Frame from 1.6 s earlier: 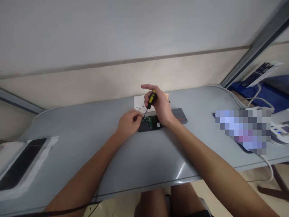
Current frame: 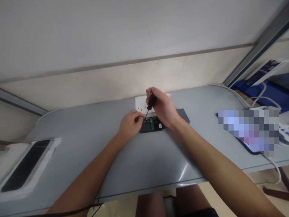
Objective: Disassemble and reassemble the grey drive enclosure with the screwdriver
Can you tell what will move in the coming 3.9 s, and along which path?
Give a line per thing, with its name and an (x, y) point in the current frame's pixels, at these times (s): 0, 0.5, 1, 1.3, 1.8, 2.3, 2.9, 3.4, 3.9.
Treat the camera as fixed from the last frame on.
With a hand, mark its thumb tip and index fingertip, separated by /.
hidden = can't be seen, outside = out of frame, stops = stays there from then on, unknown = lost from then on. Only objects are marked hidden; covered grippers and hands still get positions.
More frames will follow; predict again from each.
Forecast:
black and yellow screwdriver: (151, 104) (154, 104) (155, 104) (158, 101) (169, 108) (164, 109) (150, 112) (150, 111) (173, 89)
enclosure base with green circuit board: (151, 125) (151, 124) (151, 125) (151, 124) (151, 124) (153, 124) (148, 124) (148, 125) (157, 122)
grey enclosure cover: (181, 117) (181, 117) (181, 117) (181, 117) (171, 118) (166, 119) (150, 121) (149, 121) (157, 121)
left hand: (141, 117)/(145, 119) (140, 117)/(144, 120) (141, 117)/(145, 119) (140, 117)/(145, 119) (145, 135)/(148, 116) (147, 134)/(148, 117) (150, 131)/(149, 113) (151, 132)/(151, 117) (149, 125)/(151, 119)
right hand: (155, 84)/(148, 94) (160, 80)/(151, 95) (150, 88)/(155, 96) (156, 87)/(155, 93) (171, 128)/(163, 109) (162, 126)/(158, 111) (151, 132)/(142, 110) (148, 129)/(140, 110) (188, 73)/(173, 87)

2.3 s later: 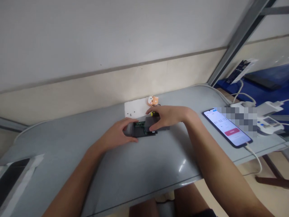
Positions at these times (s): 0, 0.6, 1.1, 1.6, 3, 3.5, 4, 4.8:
black and yellow screwdriver: (153, 113) (139, 118) (139, 117) (158, 94) (151, 102) stops
enclosure base with green circuit board: (144, 129) (139, 130) (138, 130) (147, 127) (142, 127) stops
grey enclosure cover: (154, 124) (140, 126) (138, 127) (146, 126) (141, 122) stops
left hand: (138, 140)/(139, 122) (141, 136)/(140, 119) (142, 138)/(142, 123) (139, 131)/(141, 124) (130, 122)/(134, 118) (131, 121)/(132, 123) stops
right hand: (151, 131)/(147, 116) (142, 138)/(131, 116) (138, 135)/(129, 116) (169, 78)/(159, 91) (153, 87)/(152, 99) (153, 84)/(153, 98) stops

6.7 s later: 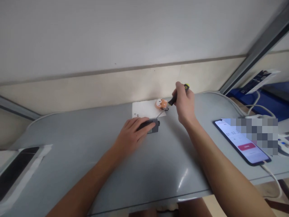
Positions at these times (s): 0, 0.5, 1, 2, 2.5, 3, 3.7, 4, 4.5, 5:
black and yellow screwdriver: (173, 101) (154, 106) (153, 106) (162, 101) (160, 107) (159, 108) (156, 104) (155, 106) (154, 106) (162, 103)
grey enclosure cover: (149, 124) (148, 128) (148, 128) (153, 123) (153, 123) (153, 124) (153, 124) (153, 124) (153, 123) (151, 130)
tiny black screw: hidden hidden hidden (142, 114) (143, 124) (143, 124) hidden hidden hidden hidden
tiny black screw: hidden hidden hidden hidden hidden hidden hidden (138, 116) (138, 115) (145, 109)
left hand: (144, 130)/(154, 125) (125, 116)/(131, 114) (128, 116)/(133, 117) (146, 129)/(147, 121) (135, 129)/(144, 116) (139, 124)/(145, 118) (142, 123)/(145, 122) (129, 114)/(132, 118) (145, 129)/(146, 124) (142, 122)/(144, 121)
right hand: (178, 82)/(176, 95) (157, 96)/(155, 104) (155, 97)/(154, 105) (169, 87)/(165, 97) (162, 93)/(161, 103) (162, 94)/(160, 103) (160, 92)/(158, 103) (158, 95)/(155, 105) (157, 96)/(154, 105) (168, 94)/(163, 101)

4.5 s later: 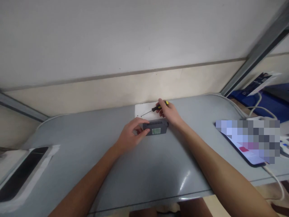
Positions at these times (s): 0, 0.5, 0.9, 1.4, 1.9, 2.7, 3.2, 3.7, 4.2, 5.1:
black and yellow screwdriver: (156, 108) (164, 105) (164, 104) (166, 102) (165, 105) (159, 110) (161, 110) (153, 109) (156, 107) (169, 107)
enclosure base with green circuit board: (155, 129) (154, 130) (156, 135) (157, 132) (152, 127) (152, 126) (152, 127) (151, 127) (149, 127) (148, 127)
grey enclosure cover: (155, 125) (153, 131) (155, 137) (157, 134) (152, 128) (152, 128) (152, 129) (151, 128) (149, 128) (148, 128)
tiny black screw: (141, 116) (147, 111) (148, 111) (149, 108) (147, 114) (141, 122) hidden hidden hidden hidden
tiny black screw: (138, 115) (138, 115) (138, 115) (138, 115) (138, 115) (138, 115) (138, 115) (138, 115) (140, 114) (154, 120)
left hand: (148, 130)/(149, 125) (145, 123)/(147, 123) (151, 133)/(150, 123) (151, 141)/(152, 128) (141, 121)/(139, 132) (138, 124)/(141, 122) (141, 128)/(144, 125) (137, 126)/(143, 125) (134, 122)/(140, 125) (143, 128)/(148, 122)
right hand: (159, 99)/(156, 107) (169, 96)/(165, 103) (170, 93)/(166, 103) (174, 90)/(169, 100) (172, 92)/(170, 100) (164, 99)/(162, 106) (165, 99)/(164, 105) (157, 102)/(155, 107) (161, 99)/(158, 106) (174, 95)/(173, 102)

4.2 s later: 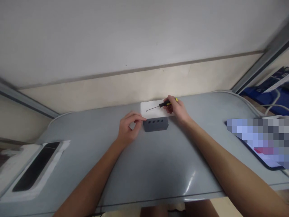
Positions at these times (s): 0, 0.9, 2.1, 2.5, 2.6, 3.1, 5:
black and yellow screwdriver: (163, 104) (176, 104) stops
tiny black screw: (146, 111) (161, 118) stops
left hand: (141, 119)/(146, 122) (150, 125)/(155, 119) (152, 127)/(161, 118) stops
right hand: (167, 96)/(164, 103) (182, 92)/(180, 99) (180, 92)/(180, 99) (179, 93)/(178, 100) (179, 94)/(179, 100) (180, 93)/(179, 100) (179, 91)/(178, 100)

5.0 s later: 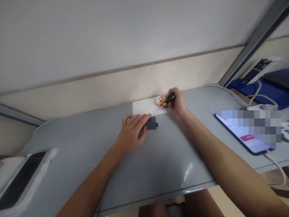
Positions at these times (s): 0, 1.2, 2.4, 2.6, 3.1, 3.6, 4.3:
tiny black screw: (154, 116) (147, 119) hidden hidden hidden hidden hidden
left hand: (144, 126)/(152, 115) (144, 120)/(145, 122) (147, 123)/(149, 119) (147, 123)/(149, 119) (147, 124)/(150, 119) (147, 125)/(152, 117) (144, 125)/(151, 118)

